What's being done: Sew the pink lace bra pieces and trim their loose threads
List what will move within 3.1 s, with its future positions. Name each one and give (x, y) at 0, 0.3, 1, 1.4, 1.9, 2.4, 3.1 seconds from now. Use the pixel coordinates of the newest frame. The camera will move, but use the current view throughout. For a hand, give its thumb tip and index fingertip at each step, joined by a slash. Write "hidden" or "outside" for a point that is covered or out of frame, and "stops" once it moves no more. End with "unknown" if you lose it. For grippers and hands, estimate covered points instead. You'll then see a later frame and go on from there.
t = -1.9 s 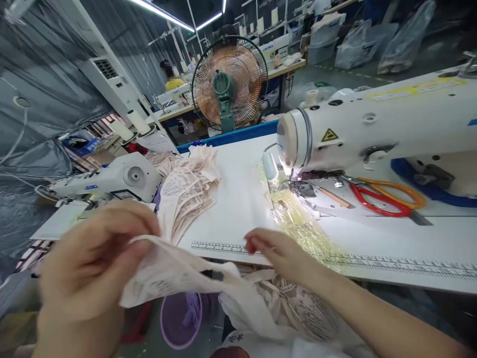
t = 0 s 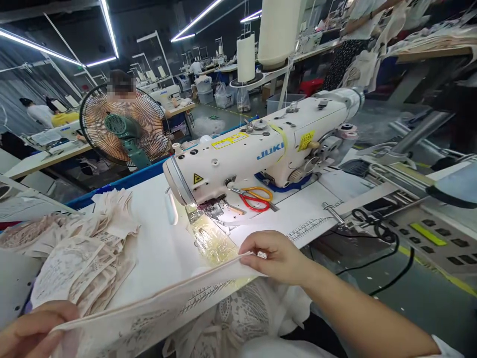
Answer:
pink lace bra piece: (142, 320) (175, 357) (161, 319) (146, 337) outside outside (177, 319)
right hand: (240, 259)/(242, 261) (243, 274)/(253, 282) (172, 294)/(166, 270) (167, 302)/(170, 306) (170, 316)/(169, 322) (175, 316)/(176, 325) (176, 319)/(188, 318)

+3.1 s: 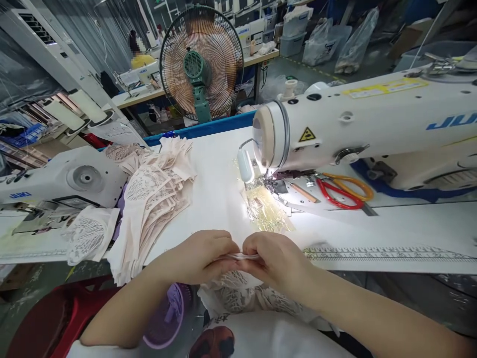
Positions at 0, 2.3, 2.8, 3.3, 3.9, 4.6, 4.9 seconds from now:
pink lace bra piece: (240, 259) (239, 272) (240, 245) (246, 248) (250, 232) (238, 232) (231, 234)
red and orange handled scissors: (339, 189) (339, 189) (339, 189) (339, 189) (335, 183) (339, 263) (326, 262)
right hand: (242, 258)/(252, 263) (318, 268)/(321, 266) (298, 238)/(294, 239) (305, 240)/(303, 240) (349, 190)/(341, 189) (335, 282)/(351, 261) (313, 282)/(336, 262)

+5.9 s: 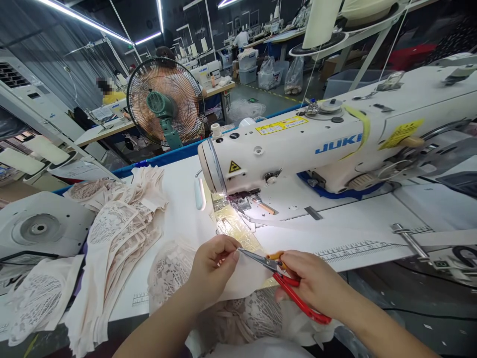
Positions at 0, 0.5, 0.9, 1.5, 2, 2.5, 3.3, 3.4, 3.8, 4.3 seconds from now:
pink lace bra piece: (185, 271) (186, 271) (186, 272) (190, 267) (192, 265) (190, 271) (200, 287) (216, 281) (226, 264) (181, 249)
red and orange handled scissors: (285, 275) (294, 232) (299, 209) (286, 283) (283, 279) (297, 209) (291, 195) stops
left hand: (237, 253)/(233, 264) (239, 252)/(237, 259) (236, 249)/(229, 258) (238, 253)/(235, 260) (238, 249)/(236, 255) (240, 257)/(243, 265) (231, 260)/(232, 246) (201, 260)/(204, 248) unknown

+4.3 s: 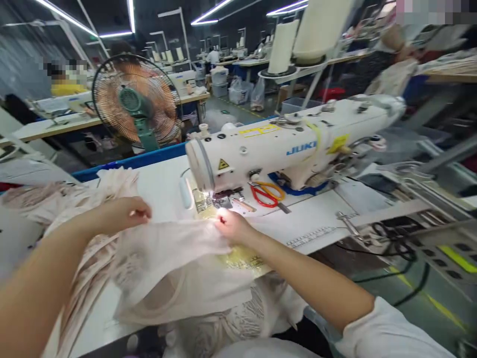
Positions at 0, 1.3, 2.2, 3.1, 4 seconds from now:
pink lace bra piece: (164, 257) (182, 276) (182, 274) (183, 276) (186, 277)
left hand: (144, 219)/(147, 219) (224, 232)/(216, 216) (220, 234)/(215, 226) (218, 234)/(217, 222) (226, 232)/(216, 220)
right hand: (216, 226)/(217, 230) (227, 260)/(219, 246) (240, 236)/(238, 233) (242, 252)/(237, 245) (226, 262)/(219, 251)

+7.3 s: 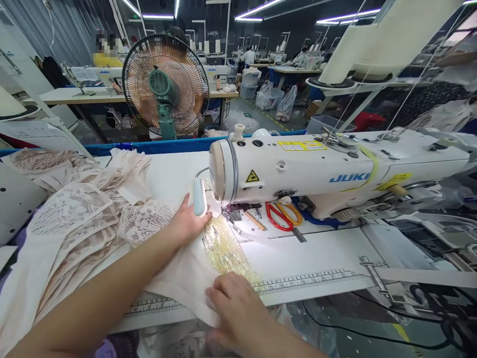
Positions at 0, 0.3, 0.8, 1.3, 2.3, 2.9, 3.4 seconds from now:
pink lace bra piece: (175, 266) (172, 268) (162, 266) (172, 259) (172, 266) (174, 264) (171, 254)
left hand: (202, 219)/(209, 216) (168, 244)/(177, 224) unknown
right hand: (213, 318)/(211, 298) (228, 307)/(220, 311) (239, 262)/(246, 270) (214, 255)/(213, 244) (228, 259)/(222, 246) (229, 259)/(224, 246) (230, 256)/(223, 241)

